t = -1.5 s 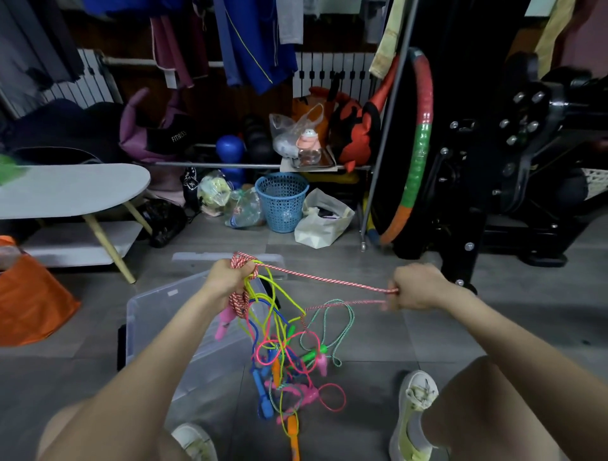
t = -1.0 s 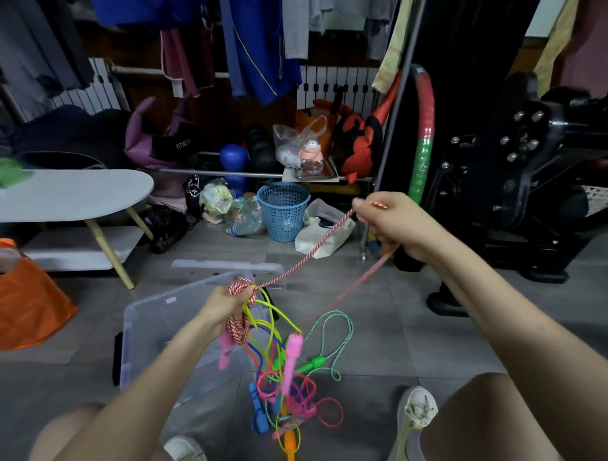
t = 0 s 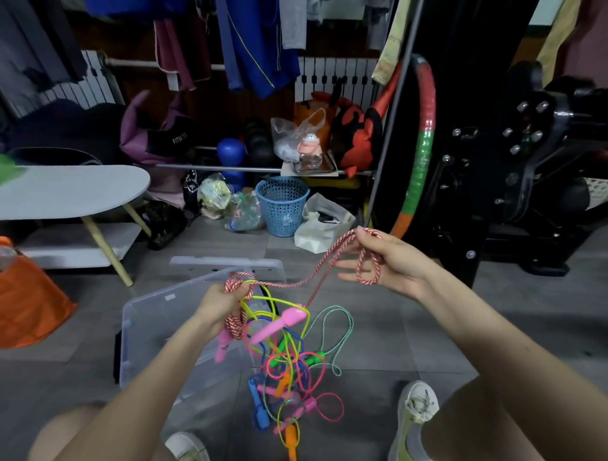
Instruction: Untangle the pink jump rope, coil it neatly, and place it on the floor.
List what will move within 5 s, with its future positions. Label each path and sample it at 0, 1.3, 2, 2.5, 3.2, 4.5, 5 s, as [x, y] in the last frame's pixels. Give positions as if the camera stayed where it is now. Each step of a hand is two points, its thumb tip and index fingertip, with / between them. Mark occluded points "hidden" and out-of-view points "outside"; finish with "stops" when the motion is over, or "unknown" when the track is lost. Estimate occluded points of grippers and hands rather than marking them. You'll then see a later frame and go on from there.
red-and-white jump rope with pink handles: [237, 304] [266, 303] [271, 276] [290, 317] [299, 309] [317, 312] [303, 295]
tangled bunch of colorful jump ropes: [287, 371] [293, 369] [303, 390] [311, 374] [315, 371] [313, 377] [317, 379]
left hand: [248, 285]/[242, 299] [286, 282]/[281, 289] [282, 245]/[279, 257] [313, 300]/[300, 302] [313, 289]/[303, 301] [332, 309]/[327, 309] [314, 278]/[306, 290]
right hand: [349, 235]/[341, 243] [281, 298]/[297, 285] [326, 333]/[335, 331] [324, 269]/[328, 278] [348, 278]/[352, 282] [332, 282]/[334, 289] [350, 291]/[354, 300]

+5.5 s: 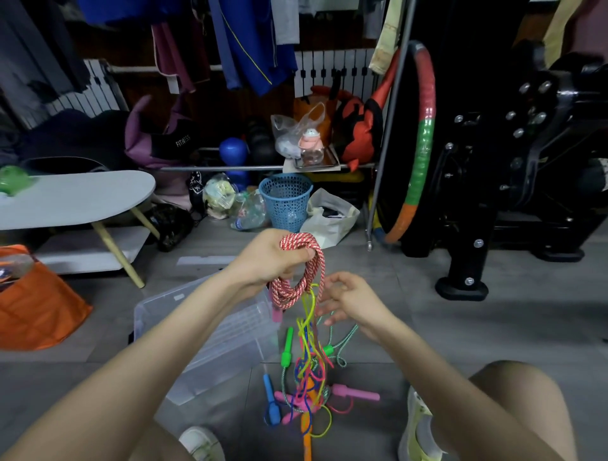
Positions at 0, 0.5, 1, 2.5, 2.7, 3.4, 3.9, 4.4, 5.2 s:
red-and-white jump rope with pink handles: [298, 270] [281, 271] [238, 281] [238, 268] [242, 275] [238, 296] [275, 303] [278, 305] [221, 261]
tangled bunch of colorful jump ropes: [310, 373] [300, 373] [288, 386] [288, 386] [288, 386] [288, 386] [288, 386] [288, 386] [269, 350]
left hand: [311, 253]/[304, 253] [295, 257]/[286, 257] [258, 264]/[241, 264] [237, 226]/[222, 244] [243, 230]/[228, 248] [241, 270]/[240, 272] [267, 284]/[276, 289] [274, 279]/[275, 286] [221, 235]/[217, 242]
right hand: [323, 285]/[319, 285] [297, 294]/[298, 301] [334, 222]/[340, 232] [313, 190]/[315, 200] [317, 223]/[317, 227] [276, 307]/[276, 312] [261, 231]/[267, 242] [306, 224]/[313, 237] [354, 63]/[339, 80]

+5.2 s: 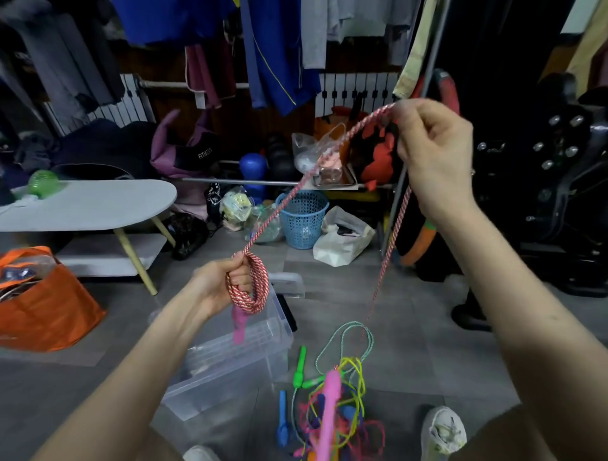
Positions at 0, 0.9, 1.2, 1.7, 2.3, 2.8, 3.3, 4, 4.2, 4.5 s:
red-and-white jump rope with pink handles: [249, 283] [268, 316] [300, 326] [298, 339] [250, 293] [257, 309] [258, 303] [285, 336] [302, 338] [300, 336]
tangled bunch of colorful jump ropes: [334, 407] [326, 440] [326, 440] [326, 440] [341, 417] [337, 417] [341, 425] [315, 437] [319, 432] [332, 428]
left hand: [245, 254]/[242, 261] [271, 289]/[278, 298] [296, 302]/[309, 312] [305, 305]/[307, 318] [244, 262]/[239, 269] [257, 282]/[256, 289] [253, 272]/[254, 281] [289, 310]/[301, 318] [299, 312]/[307, 320] [305, 311]/[302, 316]
right hand: [398, 101]/[383, 116] [282, 329]/[275, 329] [299, 288]/[291, 293] [330, 300]/[339, 306] [363, 250]/[357, 265] [348, 251]/[340, 267] [336, 329]/[337, 332] [291, 300]/[285, 309] [303, 282]/[299, 291] [329, 289]/[324, 293]

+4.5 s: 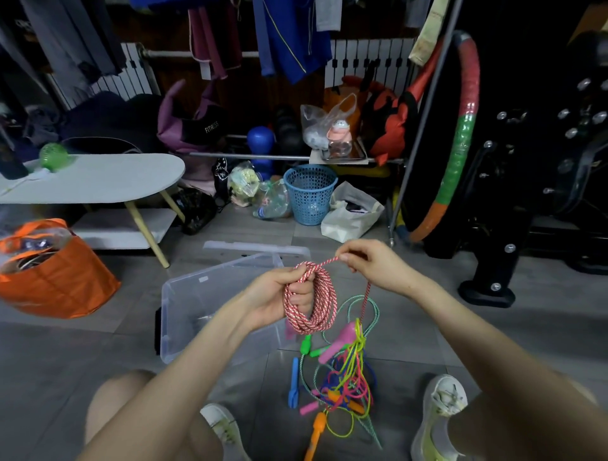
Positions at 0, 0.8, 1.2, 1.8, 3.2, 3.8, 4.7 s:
red-and-white jump rope with pink handles: [311, 298] [310, 297] [327, 287] [302, 293] [266, 263] [271, 237] [302, 277]
tangled bunch of colorful jump ropes: [342, 380] [344, 360] [340, 363] [331, 366] [310, 377] stops
left hand: [317, 273]/[314, 279] [327, 276]/[321, 288] [345, 298]/[333, 296] [305, 293]/[302, 302] [269, 236]/[266, 243] [271, 206]/[268, 218] [308, 249]/[301, 258]
right hand: [339, 256]/[334, 259] [345, 264]/[353, 272] [345, 265]/[349, 275] [380, 246]/[376, 258] [374, 260]/[372, 257] [398, 277]/[396, 266] [391, 206]/[390, 207]

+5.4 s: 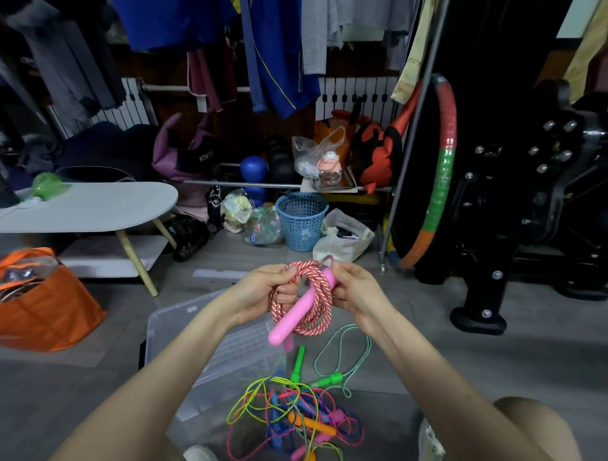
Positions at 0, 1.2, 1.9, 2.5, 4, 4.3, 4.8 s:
red-and-white jump rope with pink handles: [302, 298] [252, 280] [278, 293] [308, 299] [308, 313] [313, 320] [320, 312]
left hand: [300, 272]/[295, 281] [244, 255]/[244, 266] [280, 268]/[270, 278] [299, 275]/[298, 285] [307, 284]/[301, 293] [315, 286]/[313, 293] [327, 285]/[323, 302]
right hand: [329, 261]/[325, 269] [385, 325]/[375, 310] [356, 277]/[359, 270] [321, 288]/[334, 276] [340, 313]/[326, 279] [333, 314]/[328, 302] [334, 294]/[335, 265]

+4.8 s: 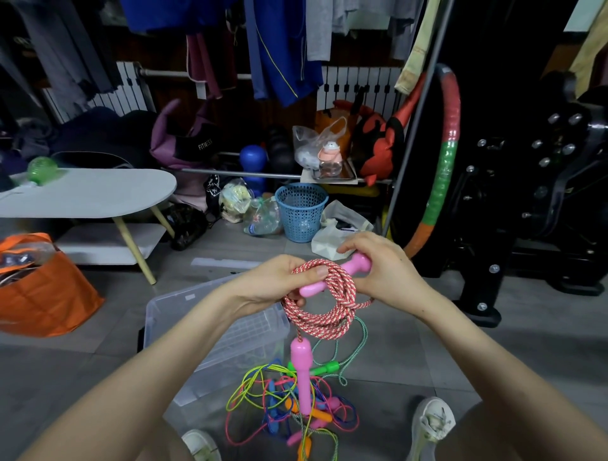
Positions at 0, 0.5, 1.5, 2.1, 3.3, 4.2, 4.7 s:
red-and-white jump rope with pink handles: [321, 298] [319, 299] [324, 283] [336, 291] [328, 299] [340, 259] [304, 243]
left hand: [330, 271]/[324, 289] [330, 269]/[324, 285] [320, 250]/[321, 259] [327, 262]/[318, 275] [323, 254]/[320, 277] [323, 226]/[319, 242] [285, 214]/[284, 232]
right hand: [336, 281]/[337, 253] [334, 256]/[338, 239] [342, 252]/[318, 254] [363, 278]/[340, 265] [390, 266]/[377, 274] [338, 261]/[362, 219] [329, 299]/[342, 316]

